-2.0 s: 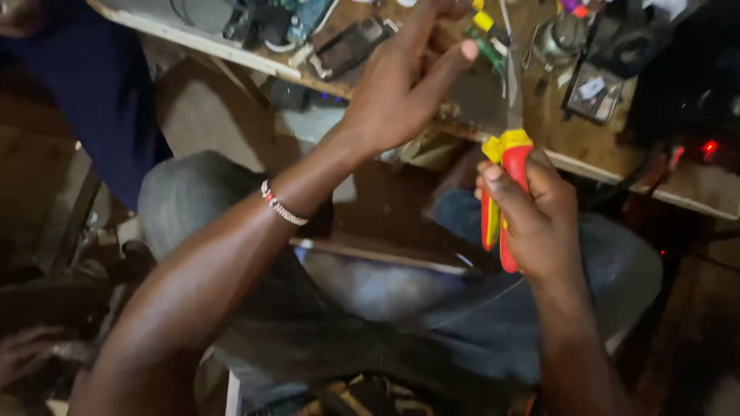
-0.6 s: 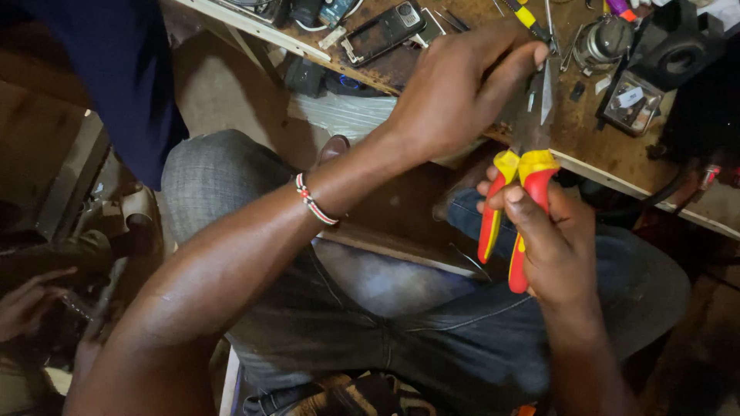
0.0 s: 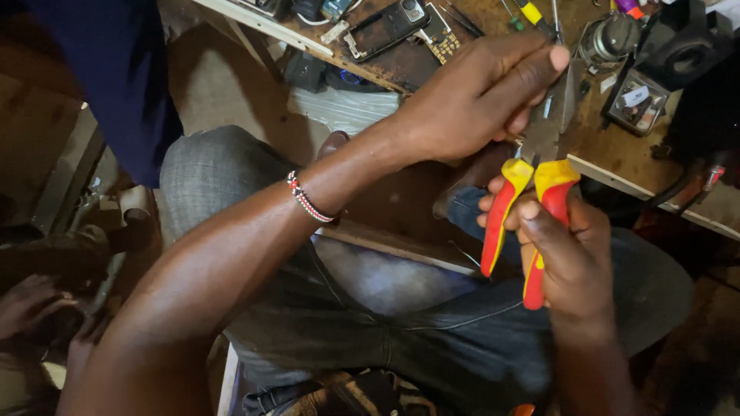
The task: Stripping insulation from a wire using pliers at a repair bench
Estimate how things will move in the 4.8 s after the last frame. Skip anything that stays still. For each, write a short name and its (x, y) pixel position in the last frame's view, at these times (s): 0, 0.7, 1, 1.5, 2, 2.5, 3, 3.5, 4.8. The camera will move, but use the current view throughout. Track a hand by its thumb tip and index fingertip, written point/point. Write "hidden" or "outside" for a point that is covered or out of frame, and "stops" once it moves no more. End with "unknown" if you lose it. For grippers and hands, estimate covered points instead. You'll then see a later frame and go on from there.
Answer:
left hand: (560, 60)/(527, 100) (552, 51)/(526, 94) (555, 47)/(514, 97) (559, 43)/(513, 98) (562, 59)/(537, 106) (553, 71)/(534, 99) (551, 53)/(514, 106) (550, 50)/(504, 109) (552, 50)/(495, 107)
right hand: (526, 209)/(507, 226) (538, 208)/(511, 211) (525, 211)/(497, 211) (521, 209)/(501, 218) (525, 222)/(510, 213) (529, 227)/(509, 237) (541, 220)/(499, 211) (531, 212)/(495, 196) (523, 212)/(493, 198)

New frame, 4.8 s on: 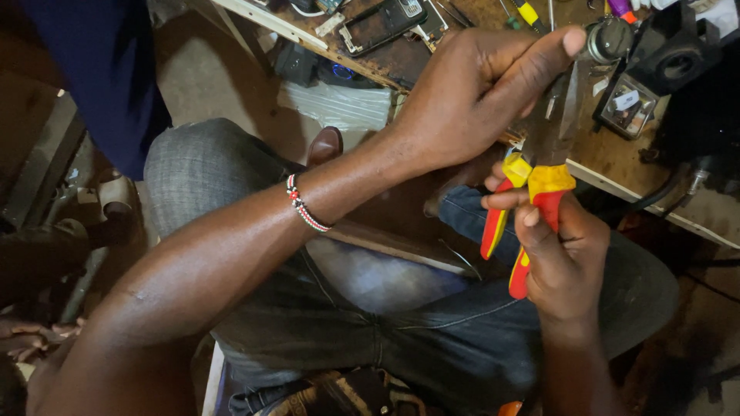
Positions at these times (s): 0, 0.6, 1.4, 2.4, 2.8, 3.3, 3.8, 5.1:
red and yellow pliers: (538, 174) (545, 184) (549, 187) (544, 184) (537, 184) (533, 182) (535, 184) (549, 175)
short white wire piece: hidden hidden (571, 77) (575, 65) (571, 66) (562, 60) hidden (573, 72)
left hand: (572, 48)/(505, 106) (573, 61)/(540, 100) (566, 67)/(536, 98) (582, 41)/(502, 97) (574, 45)/(497, 97) (569, 36)/(488, 89) (579, 48)/(502, 98) (570, 85)/(542, 94)
right hand: (526, 214)/(493, 199) (524, 222)/(498, 222) (539, 231)/(518, 224) (515, 221)/(503, 202) (515, 221)/(496, 201) (511, 220)/(494, 201) (511, 216)/(492, 206) (516, 228)/(507, 195)

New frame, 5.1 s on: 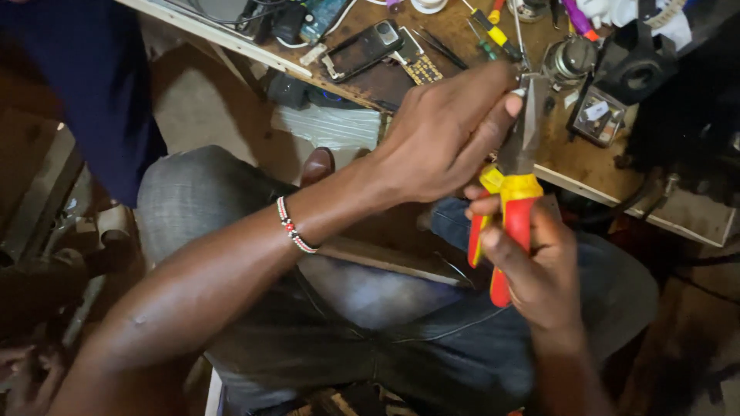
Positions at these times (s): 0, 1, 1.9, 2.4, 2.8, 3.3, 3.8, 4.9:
red and yellow pliers: (513, 185) (510, 180) (520, 196) (510, 197) (497, 191) (493, 190) (492, 192) (513, 190)
left hand: (510, 106)/(492, 113) (509, 90)/(484, 111) (524, 120)/(507, 107) (518, 110)/(492, 126) (508, 96)/(488, 121) (507, 90)/(478, 116) (505, 93)/(479, 113) (510, 94)/(505, 107)
right hand: (485, 235)/(478, 205) (494, 226)/(474, 197) (482, 226)/(482, 223) (481, 234)/(482, 232) (483, 230)/(471, 207) (479, 229)/(477, 227) (477, 233)/(476, 235) (488, 229)/(475, 211)

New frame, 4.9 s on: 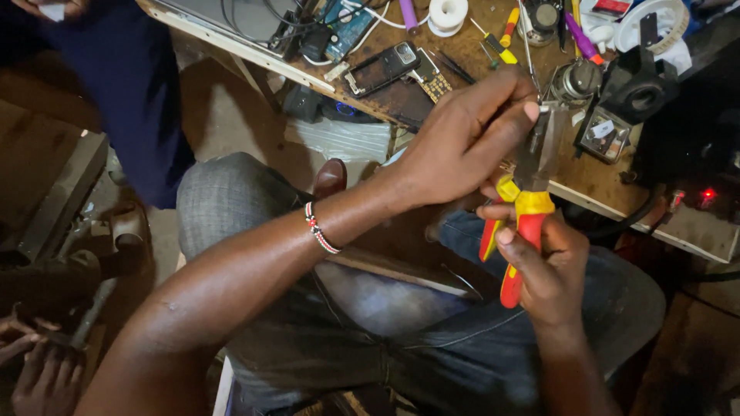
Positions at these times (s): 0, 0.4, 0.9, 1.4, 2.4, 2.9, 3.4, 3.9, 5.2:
red and yellow pliers: (526, 198) (526, 201) (524, 203) (519, 200) (513, 191) (513, 193) (515, 201) (473, 203) (502, 195)
short white wire piece: (543, 109) hidden hidden hidden hidden hidden (518, 122) (461, 136) (500, 118)
left hand: (528, 108)/(522, 120) (535, 116)/(518, 124) (536, 106)/(511, 141) (533, 98)/(506, 133) (529, 100)/(489, 131) (529, 101)/(485, 129) (518, 78)/(495, 121) (447, 49)/(469, 109) (472, 61)/(473, 128)
right hand: (503, 233)/(490, 217) (503, 227)/(491, 222) (504, 231)/(494, 216) (501, 233)/(483, 225) (513, 221)/(480, 218) (508, 221)/(476, 219) (482, 229)/(482, 228) (448, 223)/(450, 218) (468, 220)/(469, 222)

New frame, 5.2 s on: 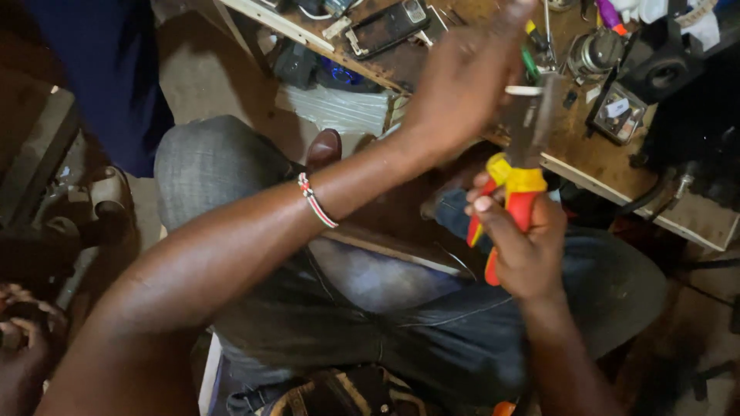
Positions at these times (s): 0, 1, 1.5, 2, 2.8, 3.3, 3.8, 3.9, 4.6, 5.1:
red and yellow pliers: (518, 176) (558, 169) (548, 172) (535, 171) (531, 172) (534, 174) (535, 181) (532, 183) (533, 173) (531, 174)
short white wire piece: (523, 90) (553, 76) (577, 66) hidden hidden hidden hidden hidden (557, 67) (559, 72)
left hand: (513, 14)/(500, 99) (559, 68)/(552, 102) (560, 63)/(557, 77) (553, 81)/(540, 85) (547, 100)/(534, 99) (551, 99)/(535, 106) (567, 95)/(549, 126) (564, 93)/(537, 121) (554, 86)/(530, 101) (553, 87)/(529, 97)
right hand: (480, 202)/(480, 204) (527, 200)/(519, 174) (519, 198)/(505, 181) (513, 196)/(493, 190) (510, 197)/(495, 189) (511, 196)/(501, 184) (512, 208)/(502, 189) (514, 207)/(502, 191) (511, 201)/(491, 195) (507, 200)/(495, 184)

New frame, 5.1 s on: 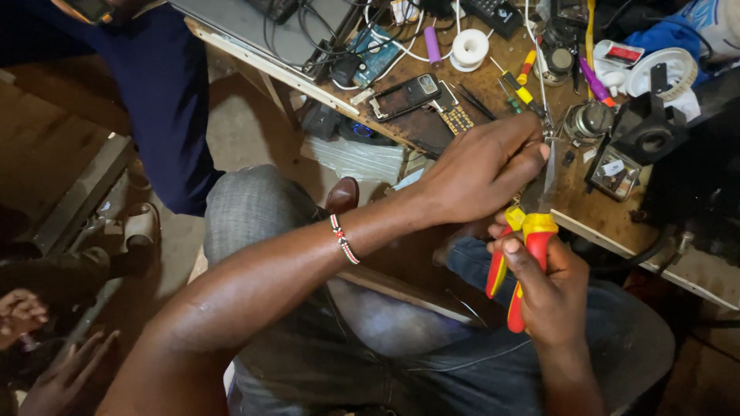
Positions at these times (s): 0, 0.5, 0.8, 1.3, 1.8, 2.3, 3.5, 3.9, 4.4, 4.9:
red and yellow pliers: (531, 221) (531, 220) (530, 222) (527, 220) (528, 223) (529, 221) (550, 219) (527, 223) stops
left hand: (542, 150)/(523, 157) (537, 149)/(526, 150) (548, 148)/(523, 156) (539, 144)/(520, 147) (543, 148)/(525, 157) (542, 150)/(524, 151) (542, 133)/(526, 163) (538, 127)/(528, 141) (537, 141)/(525, 141) (532, 150)/(521, 150)
right hand: (510, 243)/(500, 228) (510, 241)/(499, 228) (509, 242)/(501, 229) (508, 242)/(502, 221) (513, 245)/(495, 247) (513, 245)/(498, 241) (535, 239)/(518, 244) (510, 249)/(495, 245) (508, 244)/(502, 223) (514, 242)/(499, 243)

